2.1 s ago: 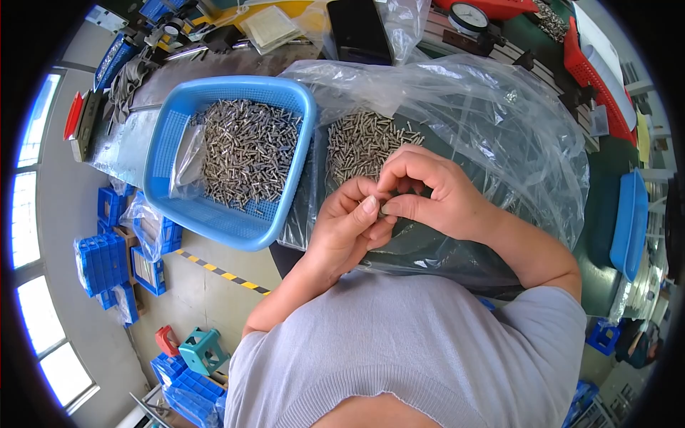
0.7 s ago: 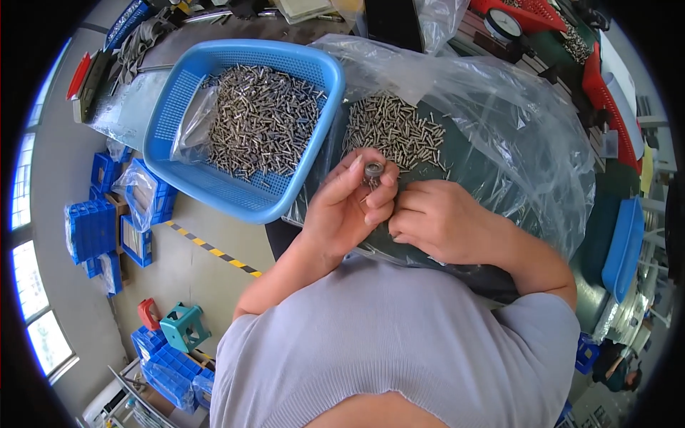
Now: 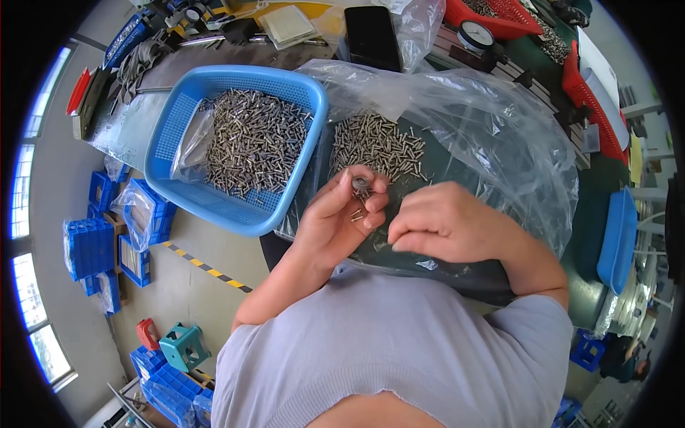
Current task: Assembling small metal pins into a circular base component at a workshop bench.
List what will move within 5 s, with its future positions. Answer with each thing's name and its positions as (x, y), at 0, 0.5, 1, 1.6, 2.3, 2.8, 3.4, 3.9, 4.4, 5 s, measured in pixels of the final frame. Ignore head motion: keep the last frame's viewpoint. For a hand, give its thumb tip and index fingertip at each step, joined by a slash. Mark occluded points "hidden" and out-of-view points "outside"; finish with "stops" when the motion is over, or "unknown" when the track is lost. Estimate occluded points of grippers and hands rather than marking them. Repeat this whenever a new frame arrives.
small round metal ring base: (361, 186) (337, 192) (322, 191) (302, 191) (392, 202) (391, 207) (387, 207) (382, 204) (379, 203) (387, 202)
small bunch of metal pins: (359, 213) (329, 226) hidden hidden hidden hidden hidden hidden hidden hidden
left hand: (340, 172)/(366, 177) (314, 181)/(347, 183) (223, 161)/(228, 150) (285, 188)/(298, 170) (377, 187)/(395, 191) (380, 192)/(394, 198) (370, 185)/(389, 192) (366, 182)/(388, 192) (361, 180)/(385, 195) (372, 181)/(390, 191)
right hand: (407, 246)/(405, 237) (397, 238)/(383, 211) (429, 183)/(429, 166) (418, 187)/(423, 176) (405, 196)/(407, 193) (399, 207)/(401, 196) (405, 210)/(405, 200) (416, 185)/(417, 174) (415, 183)/(415, 174) (404, 192)/(403, 190)

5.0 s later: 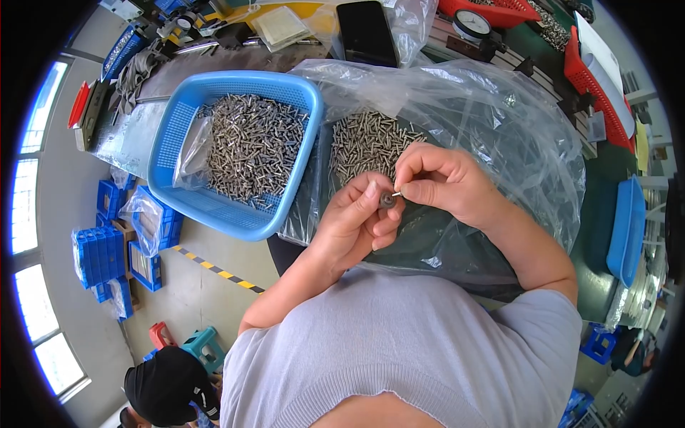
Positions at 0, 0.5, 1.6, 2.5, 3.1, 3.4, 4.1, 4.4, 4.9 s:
left hand: (371, 179)/(391, 188) (374, 185)/(389, 195) (371, 188)/(389, 190) (374, 190)/(390, 189) (380, 193)/(392, 193) (380, 194)/(393, 197) (371, 186)/(389, 188) (374, 189)/(389, 189) (377, 190)/(392, 189)
right hand: (404, 189)/(403, 187) (396, 205)/(396, 192) (413, 180)/(411, 167) (409, 189)/(414, 183) (402, 201)/(405, 191) (398, 202)/(403, 187) (422, 169)/(419, 160) (421, 172)/(423, 164) (408, 192)/(414, 186)

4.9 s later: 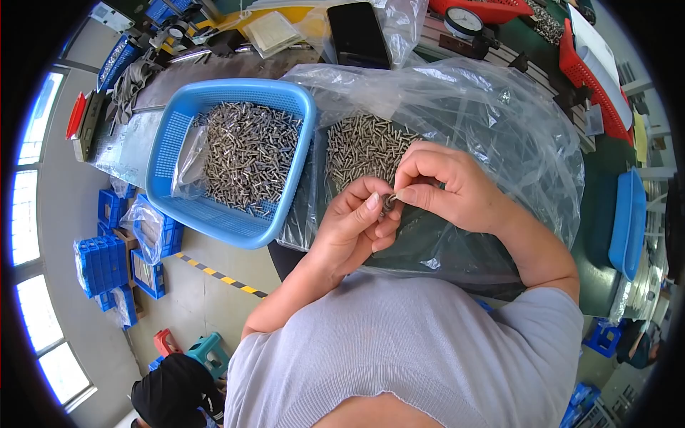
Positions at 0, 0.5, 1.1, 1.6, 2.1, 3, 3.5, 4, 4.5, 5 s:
right hand: (404, 195)/(410, 189) (403, 199)/(408, 192) (411, 187)/(413, 179) (403, 212)/(401, 193) (427, 164)/(429, 155) (428, 166)/(431, 159) (411, 205)/(414, 200) (403, 210)/(402, 194) (399, 204)/(401, 190) (427, 160)/(424, 151)

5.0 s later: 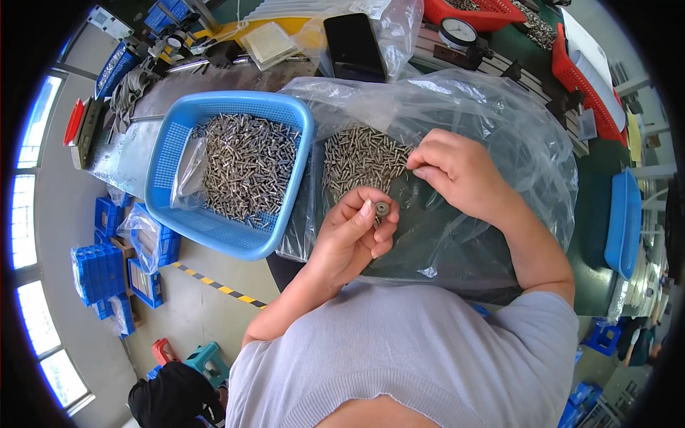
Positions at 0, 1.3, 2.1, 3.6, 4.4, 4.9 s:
small round metal ring base: (381, 209) (386, 214) (386, 218) (358, 210) (365, 219) (348, 218)
left hand: (366, 201)/(384, 201) (375, 208)/(388, 207) (376, 210)/(386, 213) (332, 202)/(368, 201) (345, 218)/(368, 203) (323, 205)/(354, 204)
right hand: (423, 170)/(420, 162) (402, 213)/(405, 208) (396, 219)/(397, 207) (381, 231)/(365, 205) (387, 201)/(377, 192) (394, 195)/(387, 185)

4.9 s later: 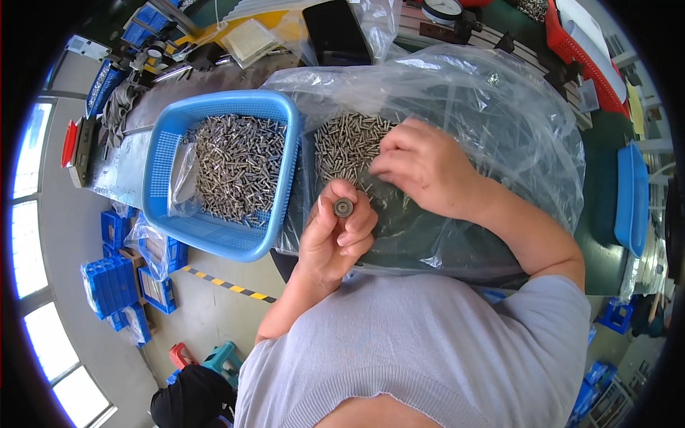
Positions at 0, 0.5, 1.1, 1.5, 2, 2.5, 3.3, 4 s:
small round metal ring base: (342, 208) (350, 206) (365, 204) (368, 208) (345, 194) (312, 192) (304, 209) (355, 187)
left hand: (315, 196)/(348, 193) (323, 197)/(350, 191) (343, 190)/(370, 192) (349, 192)/(371, 198) (316, 185)/(351, 180) (281, 186)/(319, 180) (278, 208)/(311, 196) (342, 183)/(361, 172)
right hand: (390, 180)/(382, 171) (387, 176)/(390, 169) (380, 192)/(389, 188) (373, 203)/(380, 188) (378, 187)/(376, 170) (377, 189)/(369, 184) (368, 192)/(356, 154) (392, 161)/(382, 141)

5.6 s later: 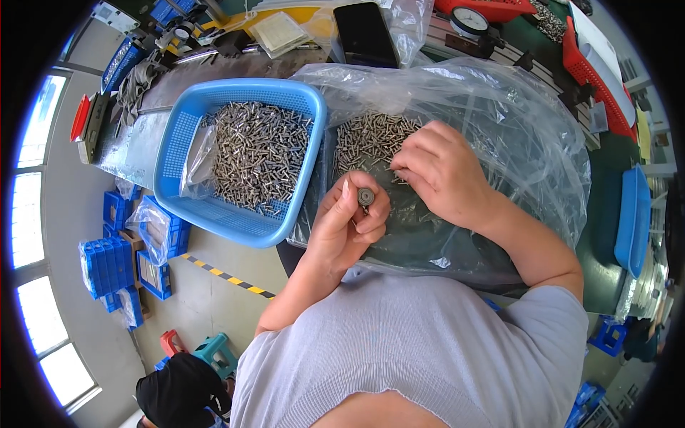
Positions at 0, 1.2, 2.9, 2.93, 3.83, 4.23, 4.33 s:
right hand: (408, 170)/(406, 165) (396, 198)/(398, 191) (400, 192)/(407, 187) (399, 194)/(404, 187) (398, 198)/(398, 187) (405, 176)/(402, 166) (404, 178)/(401, 169)

